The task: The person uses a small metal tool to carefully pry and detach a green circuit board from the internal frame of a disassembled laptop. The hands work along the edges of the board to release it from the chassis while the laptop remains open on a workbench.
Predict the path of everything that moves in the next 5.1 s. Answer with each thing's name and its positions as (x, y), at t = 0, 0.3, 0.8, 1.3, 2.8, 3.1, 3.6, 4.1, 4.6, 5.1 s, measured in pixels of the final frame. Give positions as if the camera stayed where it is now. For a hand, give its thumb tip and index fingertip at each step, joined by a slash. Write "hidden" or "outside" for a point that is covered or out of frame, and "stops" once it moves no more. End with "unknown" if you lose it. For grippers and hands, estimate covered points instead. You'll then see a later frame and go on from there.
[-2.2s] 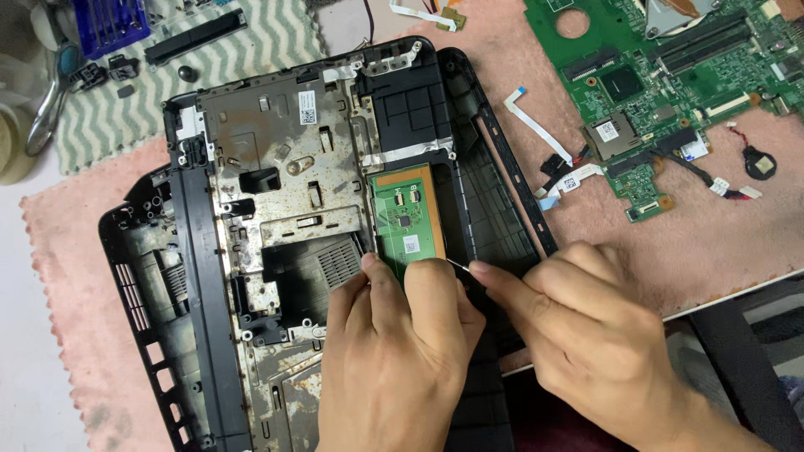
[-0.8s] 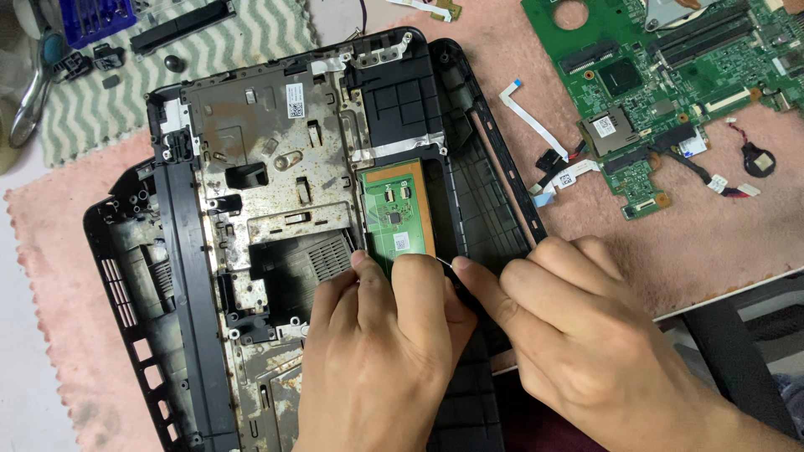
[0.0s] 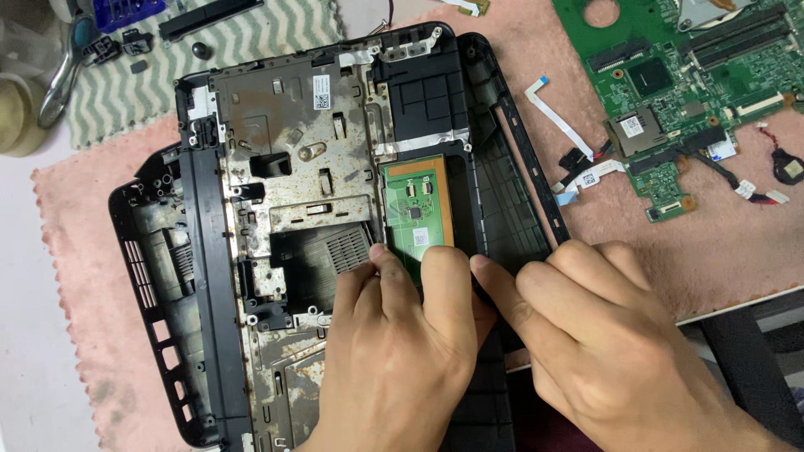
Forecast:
small metal screwdriver: (472, 263) (472, 264) (468, 273) (492, 300) (510, 233) (480, 248) (485, 272) (500, 291) (494, 297) (520, 307)
small green touchpad circuit board with orange edge: (418, 222) (417, 222) (407, 231) (395, 239) (362, 180) (359, 185) (369, 184) (377, 191) (377, 192) (369, 198)
black laptop palmrest frame with metal plate: (344, 260) (344, 260) (336, 272) (326, 275) (296, 235) (292, 237) (296, 235) (305, 243) (307, 246) (301, 249)
left hand: (477, 276)/(434, 306) (472, 275)/(430, 305) (459, 304)/(372, 236) (411, 308)/(338, 233) (355, 189)/(354, 110) (368, 217)/(352, 114) (373, 235)/(360, 111) (377, 249)/(359, 113) (377, 249)/(358, 118) (370, 259)/(354, 131)
right hand: (510, 308)/(484, 267) (518, 301)/(481, 264) (484, 285)/(473, 268) (507, 303)/(488, 286) (532, 250)/(521, 228) (499, 254)/(487, 250) (532, 301)/(490, 261) (536, 341)/(513, 283) (546, 389)/(505, 327) (593, 399)/(543, 351)

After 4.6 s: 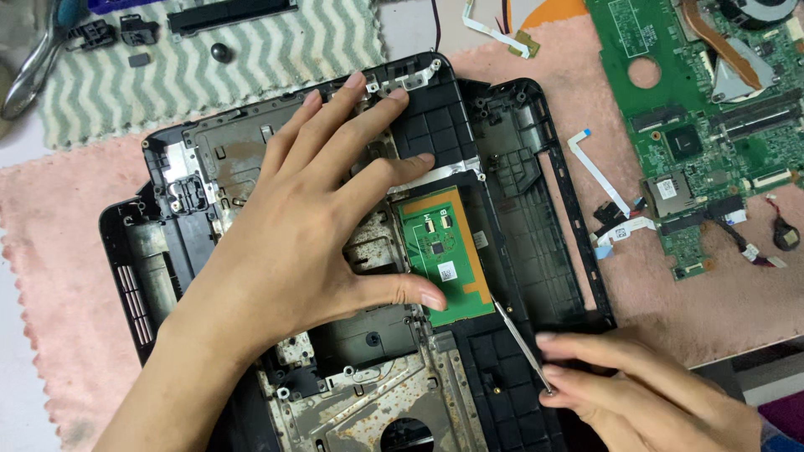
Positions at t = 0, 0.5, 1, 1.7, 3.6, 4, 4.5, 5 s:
small metal screwdriver: (521, 344) (524, 339) (520, 335) (518, 341) (501, 307) (504, 326) (502, 340) (500, 341)
small green touchpad circuit board with orange edge: (446, 256) (435, 260) (435, 261) (432, 260) (444, 283) stops
black laptop palmrest frame with metal plate: (359, 304) (349, 306) (350, 306) (348, 305) (336, 327) (342, 324) stops
left hand: (444, 317)/(427, 173) (437, 327)/(419, 184) (435, 326)/(420, 184) (436, 325)/(419, 185) (501, 380)/(441, 190) (481, 361)/(451, 227) (483, 345)/(451, 230) (479, 339)/(457, 236)
right hand: (577, 443)/(531, 375) (594, 435)/(546, 384) (557, 381)/(534, 311) (551, 382)/(519, 337) (525, 352)/(501, 304) (535, 396)/(497, 346) (564, 398)/(509, 370) (570, 394)/(507, 371)

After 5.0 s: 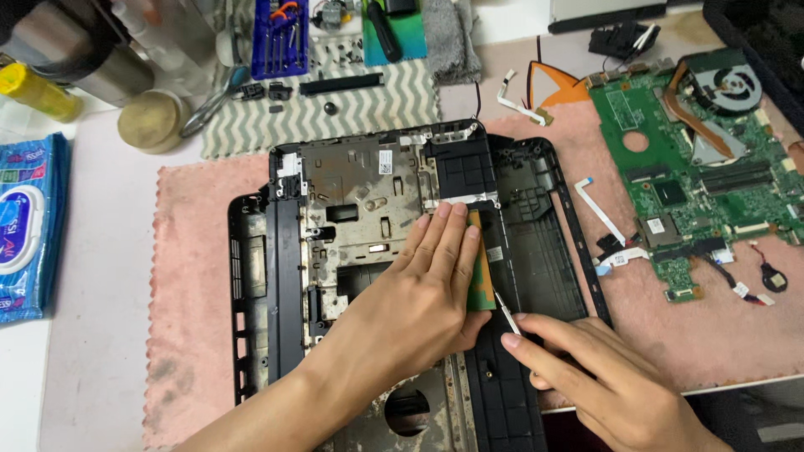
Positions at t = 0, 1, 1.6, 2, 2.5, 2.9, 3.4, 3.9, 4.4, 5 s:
small metal screwdriver: (511, 324) (511, 330) (503, 318) (501, 316) (502, 314) (497, 315) (501, 312) (523, 291) (515, 270) (519, 283)
small green touchpad circuit board with orange edge: (470, 264) (473, 267) (470, 264) (469, 264) (466, 264) (463, 263) (458, 254) (447, 236) stops
black laptop palmrest frame with metal plate: (391, 286) (395, 288) (398, 282) (396, 282) (394, 282) (392, 281) (388, 274) (377, 254) stops
left hand: (494, 318)/(482, 231) (484, 327)/(492, 240) (482, 319)/(486, 241) (483, 317)/(484, 241) (481, 319)/(484, 245) (478, 319)/(496, 242) (477, 309)/(487, 246) (475, 287)/(431, 193) (469, 281)/(432, 217) (474, 287)/(434, 213)
right hand: (568, 374)/(515, 346) (546, 395)/(510, 357) (547, 378)/(503, 344) (551, 376)/(504, 343) (546, 362)/(502, 340) (534, 365)/(492, 336) (524, 359)/(504, 321) (549, 305)/(525, 289) (533, 262)/(522, 272) (538, 303)/(523, 286)

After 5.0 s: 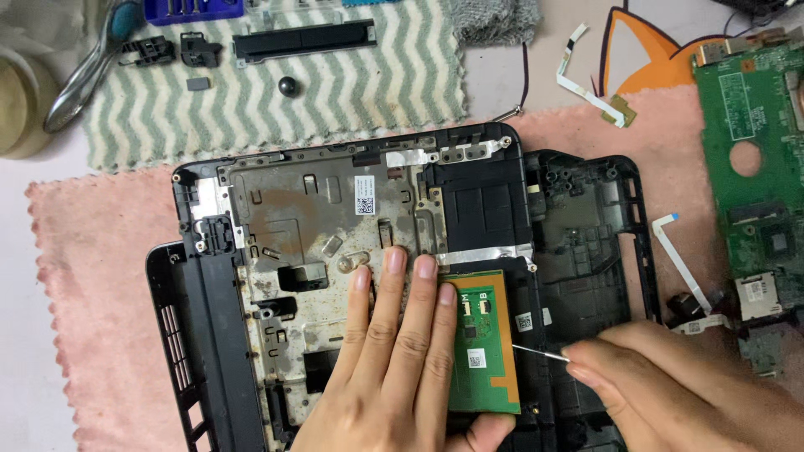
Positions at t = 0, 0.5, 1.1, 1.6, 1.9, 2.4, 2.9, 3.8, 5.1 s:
small metal screwdriver: (559, 358) (559, 362) (553, 340) (549, 340) (546, 347) (548, 352) (548, 353) (551, 344) (551, 344)
right hand: (585, 394)/(565, 365) (598, 376)/(577, 372) (591, 351)/(565, 348) (578, 341)/(558, 344) (571, 352)/(564, 366) (580, 364)/(562, 369) (573, 368)/(566, 370) (570, 362)/(569, 367) (576, 351)/(566, 356)

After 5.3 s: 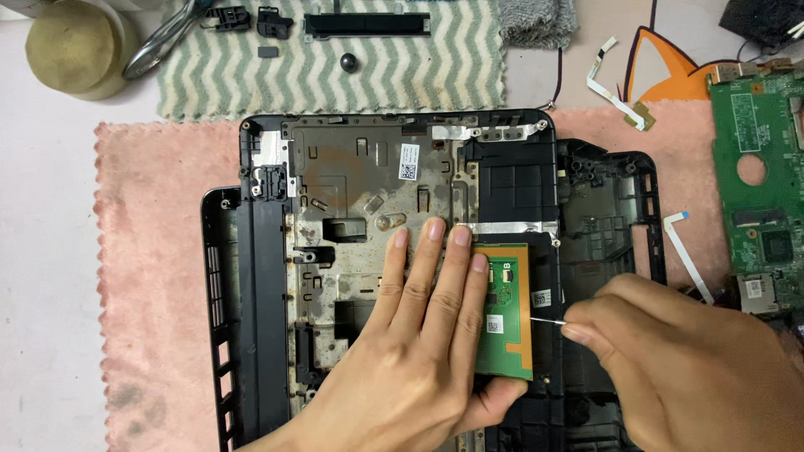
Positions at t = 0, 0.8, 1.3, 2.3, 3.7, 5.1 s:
right hand: (581, 334)/(579, 339) (582, 333)/(578, 338) (584, 334)/(577, 336) (563, 325)/(595, 344) (562, 329)/(620, 360) (566, 324)/(605, 353)

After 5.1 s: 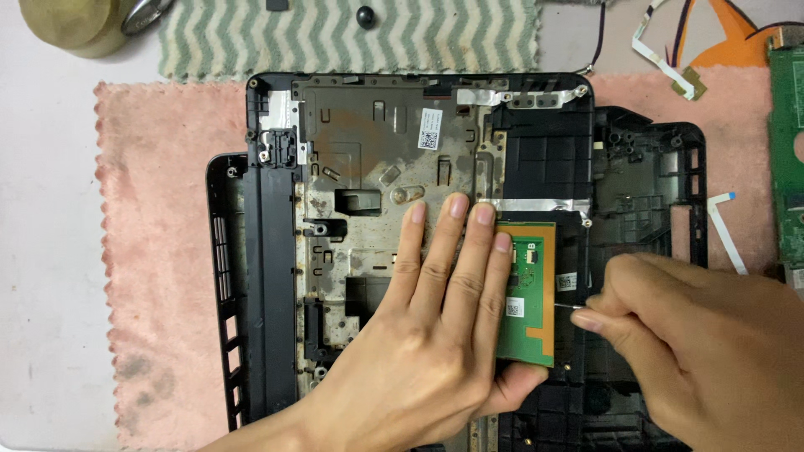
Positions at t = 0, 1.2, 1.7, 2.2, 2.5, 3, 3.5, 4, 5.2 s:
small metal screwdriver: (580, 308) (603, 308) (592, 304) (595, 315) (595, 318) (595, 318) (595, 320) stops
left hand: (550, 372)/(508, 244) (554, 376)/(506, 247) (556, 375)/(510, 245) (556, 392)/(504, 234) (553, 390)/(499, 233) (554, 391)/(498, 233) (551, 388)/(497, 233) (550, 389)/(497, 232) (568, 408)/(505, 227)
right hand: (594, 311)/(636, 343) (628, 315)/(605, 302) (623, 309)/(602, 302) (608, 320)/(609, 342) (606, 328)/(607, 347) (606, 327)/(608, 347) (607, 329)/(608, 348) (609, 331)/(608, 349) (613, 334)/(609, 354)

